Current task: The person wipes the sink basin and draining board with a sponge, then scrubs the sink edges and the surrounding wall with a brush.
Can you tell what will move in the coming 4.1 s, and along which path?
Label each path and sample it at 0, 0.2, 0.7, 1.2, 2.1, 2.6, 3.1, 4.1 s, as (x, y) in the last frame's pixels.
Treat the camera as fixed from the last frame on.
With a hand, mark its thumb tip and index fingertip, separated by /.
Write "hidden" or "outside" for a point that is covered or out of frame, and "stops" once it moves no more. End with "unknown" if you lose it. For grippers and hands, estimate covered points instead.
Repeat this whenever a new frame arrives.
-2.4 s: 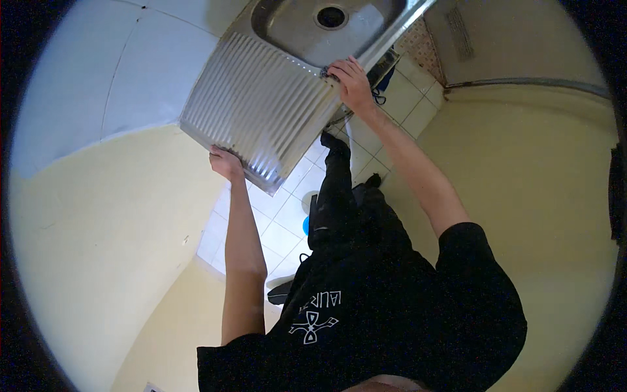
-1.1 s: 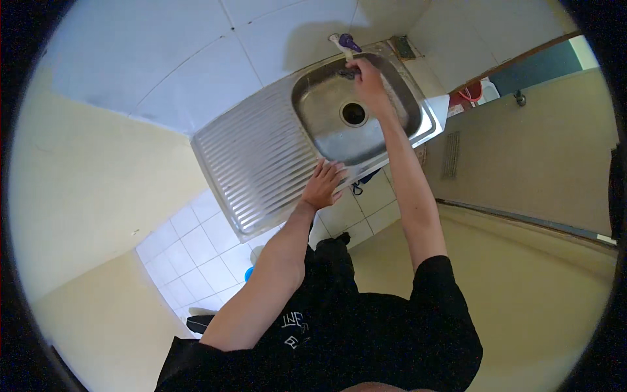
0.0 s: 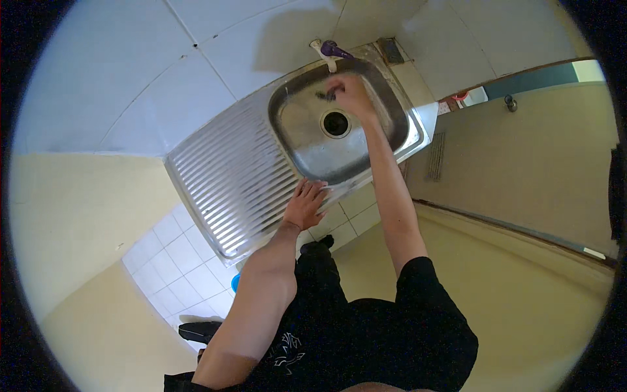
dark gray scouring pad: (330, 94) (329, 101) (324, 88) (334, 65) (348, 68) (329, 113) (292, 99) (315, 89)
right hand: (339, 91)/(329, 82) (339, 96)/(330, 91) (332, 85)/(323, 82) (345, 62)/(333, 57) (357, 69)/(359, 45) (335, 110)/(334, 101) (292, 92)/(300, 86) (309, 85)/(311, 85)

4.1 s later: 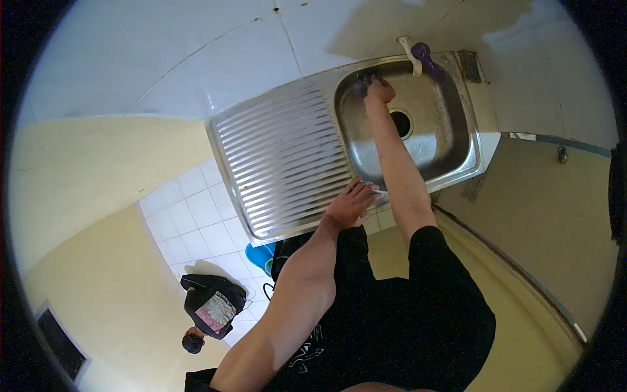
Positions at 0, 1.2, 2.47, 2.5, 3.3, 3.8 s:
dark gray scouring pad: (368, 80) (334, 88) (317, 82) (323, 80) (417, 57) (426, 56)
right hand: (363, 76)/(365, 76) (345, 78)/(348, 79) (332, 96)/(319, 83) (335, 95)/(321, 83) (414, 67)/(414, 54) (422, 65)/(426, 56)

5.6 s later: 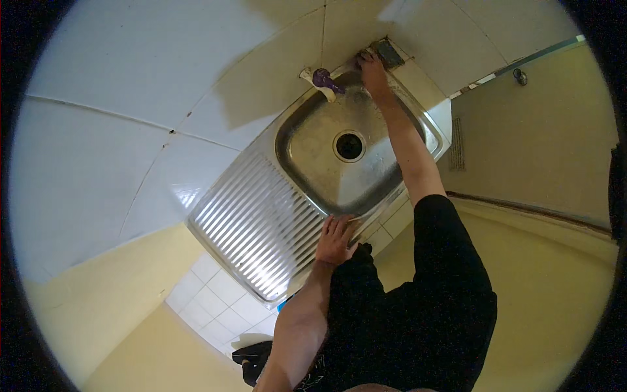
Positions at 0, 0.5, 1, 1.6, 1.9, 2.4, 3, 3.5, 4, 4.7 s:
dark gray scouring pad: (362, 59) (342, 63) (348, 64) (355, 74) (357, 58) (359, 71) (357, 63) (354, 68) (349, 68) (353, 80)
right hand: (358, 72)/(351, 59) (355, 76)/(347, 65) (352, 78)/(344, 65) (355, 87)/(349, 77) (354, 73)/(349, 63) (363, 83)/(359, 70) (359, 78)/(351, 66) (359, 82)/(353, 71) (359, 84)/(348, 71) (360, 92)/(349, 82)

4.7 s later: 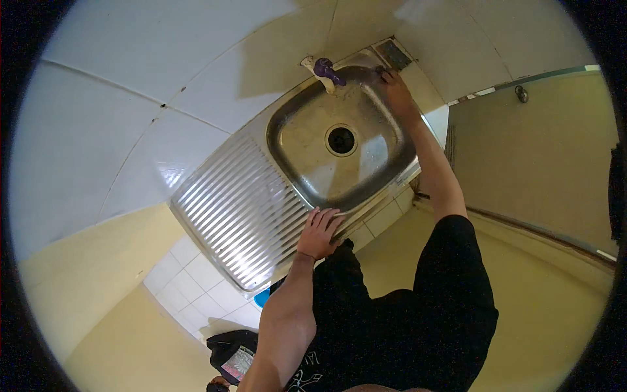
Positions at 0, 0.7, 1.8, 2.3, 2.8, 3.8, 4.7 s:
dark gray scouring pad: (382, 73) (390, 73) (364, 73) (367, 74) (376, 70) (388, 67) (385, 73)
right hand: (387, 87)/(378, 74) (390, 88)/(382, 78) (369, 83)/(365, 77) (364, 90)/(361, 80) (379, 82)/(372, 71) (391, 80)/(384, 68) (389, 83)/(385, 71)

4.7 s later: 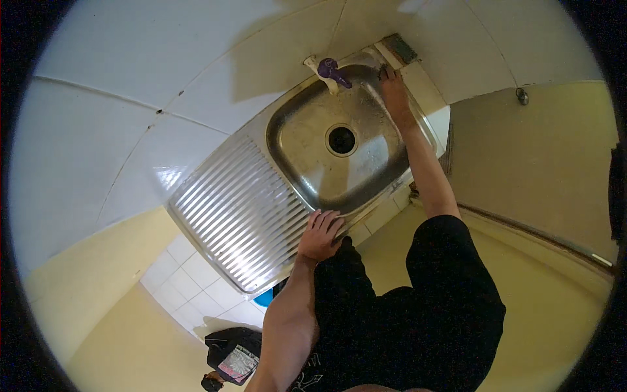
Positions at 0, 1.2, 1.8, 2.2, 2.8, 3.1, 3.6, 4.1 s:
dark gray scouring pad: (384, 72) (389, 64) (385, 72) (398, 91) (341, 120) (349, 130) (341, 104) (347, 107)
right hand: (388, 82)/(383, 70) (403, 72)/(395, 60) (390, 79)/(383, 69) (399, 102)/(396, 96) (341, 123)/(327, 117) (346, 127)/(337, 122) (341, 99)/(343, 94) (344, 100)/(344, 93)

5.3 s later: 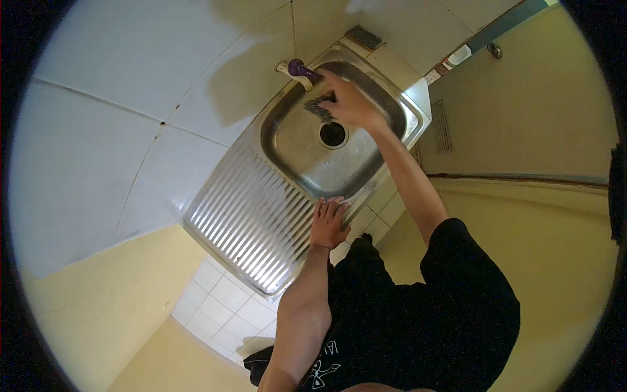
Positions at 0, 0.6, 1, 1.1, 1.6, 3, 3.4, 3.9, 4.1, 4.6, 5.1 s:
dark gray scouring pad: (321, 107) (400, 95) (381, 75) (400, 90) (392, 91) (394, 89) (394, 90) (394, 88) (393, 88) stops
right hand: (324, 100)/(324, 69) (403, 106)/(393, 95) (393, 92)/(380, 77) (404, 104)/(392, 88) (396, 107)/(385, 93) (388, 89)/(391, 82) (391, 91)/(392, 78) (389, 88)/(391, 79) (389, 85)/(390, 81) (384, 86)/(385, 82) (383, 83)/(385, 80)

